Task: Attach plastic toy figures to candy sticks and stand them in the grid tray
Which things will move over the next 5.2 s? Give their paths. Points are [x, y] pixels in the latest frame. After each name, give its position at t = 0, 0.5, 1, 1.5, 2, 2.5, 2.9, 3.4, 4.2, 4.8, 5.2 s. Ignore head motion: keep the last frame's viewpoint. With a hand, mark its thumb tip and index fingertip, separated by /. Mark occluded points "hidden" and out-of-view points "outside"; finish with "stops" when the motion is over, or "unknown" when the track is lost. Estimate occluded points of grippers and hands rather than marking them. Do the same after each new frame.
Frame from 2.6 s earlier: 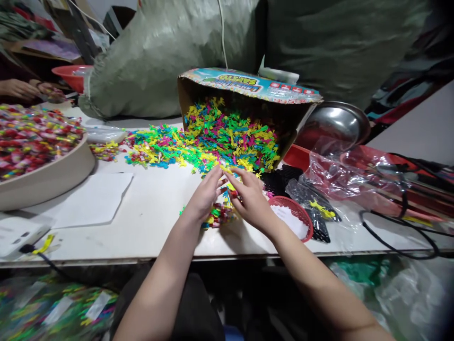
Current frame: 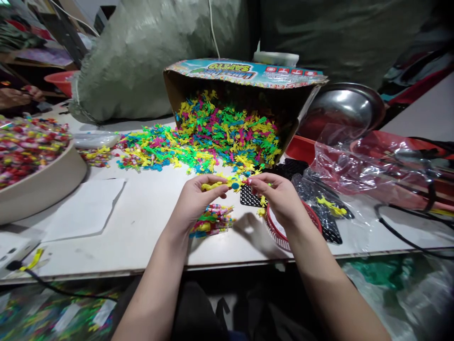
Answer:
yellow toy figure with blue wheels: [221, 186] [221, 187] [222, 190] [220, 194] [218, 191] [194, 212] [196, 204] [196, 204] [196, 204] hidden hidden
red-tipped candy stick: [248, 181] [248, 184] [247, 187] [246, 190] [243, 190] [216, 211] [217, 203] [217, 203] [217, 203] hidden hidden
red-tipped candy stick: hidden hidden hidden hidden hidden hidden hidden hidden [132, 172] [201, 170] [196, 163]
neon yellow plastic piece: hidden hidden hidden hidden hidden hidden hidden hidden hidden [233, 177] [234, 166]
left hand: [231, 186]/[225, 183] [231, 188]/[227, 184] [233, 192]/[231, 188] [232, 197]/[230, 192] [227, 200]/[227, 191] [154, 170]/[160, 168] [157, 179]/[154, 170] [151, 175]/[142, 167] [139, 170]/[135, 169] [205, 172]/[208, 164] [200, 166]/[202, 157]
right hand: [249, 181]/[248, 182] [250, 178]/[253, 192] [247, 179]/[246, 192] [244, 185]/[247, 196] [244, 188]/[242, 195] [216, 212]/[214, 208] [225, 203]/[221, 198] [229, 205]/[223, 199] [239, 177]/[239, 176] [236, 177]/[240, 172] [238, 169]/[243, 165]

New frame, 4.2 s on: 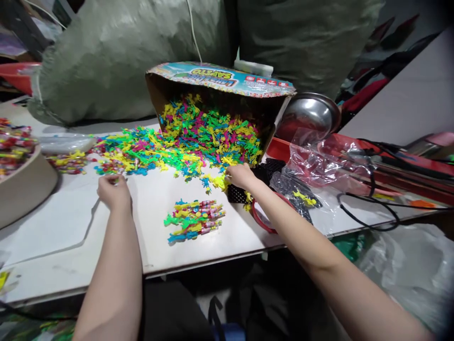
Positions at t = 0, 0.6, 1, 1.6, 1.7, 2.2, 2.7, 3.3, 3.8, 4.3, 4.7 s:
red-tipped candy stick: [116, 178] [191, 173] [187, 167] [181, 164] [184, 162] [221, 179] [168, 173] [168, 174] [219, 187] [243, 179] [254, 178]
neon yellow plastic piece: hidden [221, 177] [221, 167] [296, 190] stops
yellow toy figure: hidden hidden hidden hidden hidden hidden hidden hidden [218, 175] [229, 184] [240, 180]
left hand: [123, 175]/[118, 174] [195, 175]/[197, 168] [191, 169]/[192, 161] [185, 166]/[186, 158] [186, 166]/[189, 161] [221, 186]/[224, 188] [174, 175]/[175, 165] [174, 176]/[176, 164] [210, 169]/[220, 173] [225, 180]/[227, 179] [227, 179]/[227, 179]
right hand: [226, 178]/[226, 176] [224, 177]/[227, 173] [225, 170]/[229, 166] [304, 193]/[299, 189] [304, 196]/[296, 190] [227, 170]/[220, 174] [228, 170]/[229, 170] [222, 169]/[221, 169] [216, 182]/[213, 180] [234, 180]/[234, 177] [244, 175]/[244, 179]

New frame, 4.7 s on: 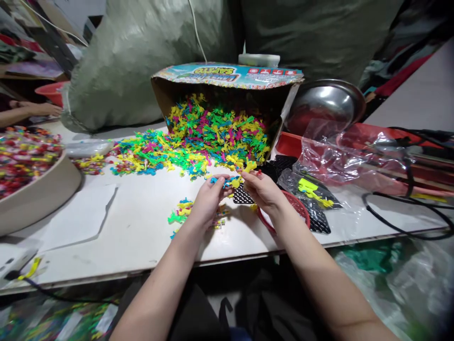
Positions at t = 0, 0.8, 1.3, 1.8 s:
red-tipped candy stick: [254, 174] [248, 178] [252, 179] [260, 191]
yellow toy figure: [239, 177] [242, 195] [242, 195] hidden
left hand: [226, 176]/[227, 177] [227, 183]/[219, 177] [227, 185]/[221, 180] [236, 195]/[233, 190]
right hand: [242, 172]/[244, 176] [246, 181]/[244, 178] [246, 184]/[242, 178] [259, 196]/[250, 193]

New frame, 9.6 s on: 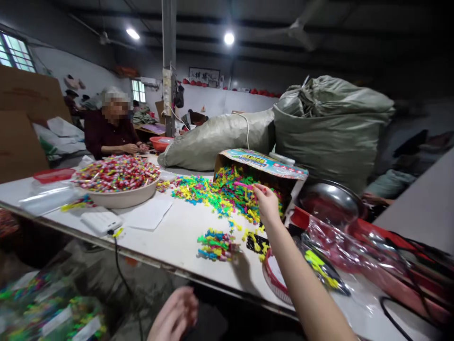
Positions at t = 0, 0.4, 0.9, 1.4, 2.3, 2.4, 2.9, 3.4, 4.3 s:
pink toy figure with yellow wheels: [251, 188] [183, 314] [169, 338] outside outside outside outside [180, 331] hidden
left hand: [185, 282]/[190, 272] [186, 306]/[208, 291] outside/[181, 316] outside outside outside outside [186, 331]/[188, 314] [172, 320]/[176, 310]
right hand: [255, 187]/[254, 185] outside outside outside outside outside outside outside [246, 228]/[237, 221]

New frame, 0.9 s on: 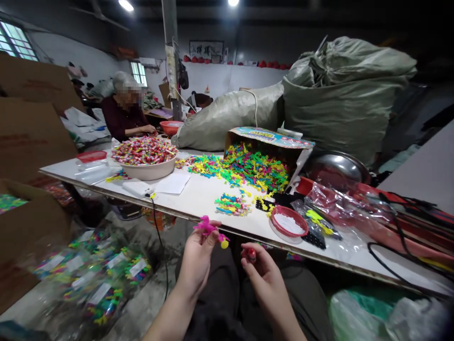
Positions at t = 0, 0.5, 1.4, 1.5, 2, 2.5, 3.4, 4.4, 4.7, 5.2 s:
pink toy figure with yellow wheels: [212, 230] [211, 242] [217, 247] [215, 246] [218, 248] [214, 242] hidden hidden hidden hidden
red-tipped candy stick: [249, 254] [244, 251] [247, 262] [251, 261] [250, 262] [234, 256] hidden hidden hidden hidden
bunch of yellow and blue toy figures: hidden hidden hidden hidden hidden hidden [249, 188] [228, 181] [201, 184] [183, 174]
left hand: [218, 230]/[217, 224] [215, 243]/[212, 236] [218, 248]/[218, 249] [216, 249]/[217, 249] [221, 252]/[221, 252] [218, 240]/[217, 236] [205, 247]/[205, 243] [205, 215]/[203, 209] [197, 180]/[202, 178] [177, 171]/[179, 172]
right hand: [243, 259]/[242, 248] [235, 262]/[234, 244] [240, 262]/[235, 256] [241, 260]/[237, 254] [241, 262]/[237, 257] [227, 258]/[226, 256] [256, 192]/[248, 188] [228, 186]/[226, 179] [204, 188]/[200, 185] [207, 168]/[209, 171]

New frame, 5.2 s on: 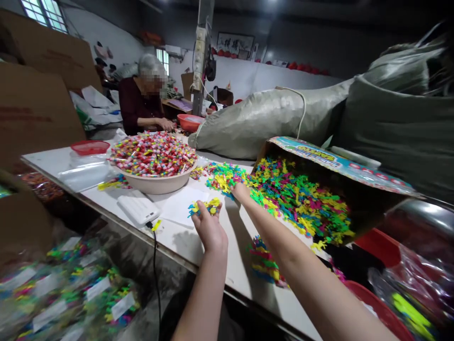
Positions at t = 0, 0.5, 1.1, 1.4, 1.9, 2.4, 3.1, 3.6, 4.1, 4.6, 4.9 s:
bunch of yellow and blue toy figures: [205, 207] [192, 207] [193, 205] [205, 206] [327, 242] [342, 258] [334, 258] [333, 262] [331, 262] [328, 263] [326, 264]
red-tipped candy stick: hidden hidden hidden [238, 163] [411, 289] [412, 311] [383, 304] [387, 309] [377, 303] [375, 302] [373, 301]
left hand: [197, 203]/[200, 203] [194, 203]/[191, 204] [193, 201]/[192, 203] [210, 200]/[206, 200] [351, 250]/[324, 240] [369, 265]/[339, 256] [357, 269]/[328, 245] [352, 265]/[324, 254] [351, 265]/[325, 256] [345, 264]/[323, 257] [345, 265]/[324, 260]
right hand: [233, 188]/[233, 191] [231, 184]/[234, 185] [217, 177]/[214, 177] [235, 156]/[232, 160] [395, 278]/[368, 264] [397, 303]/[386, 291] [366, 291]/[358, 280] [377, 296]/[361, 285] [368, 290]/[354, 281] stops

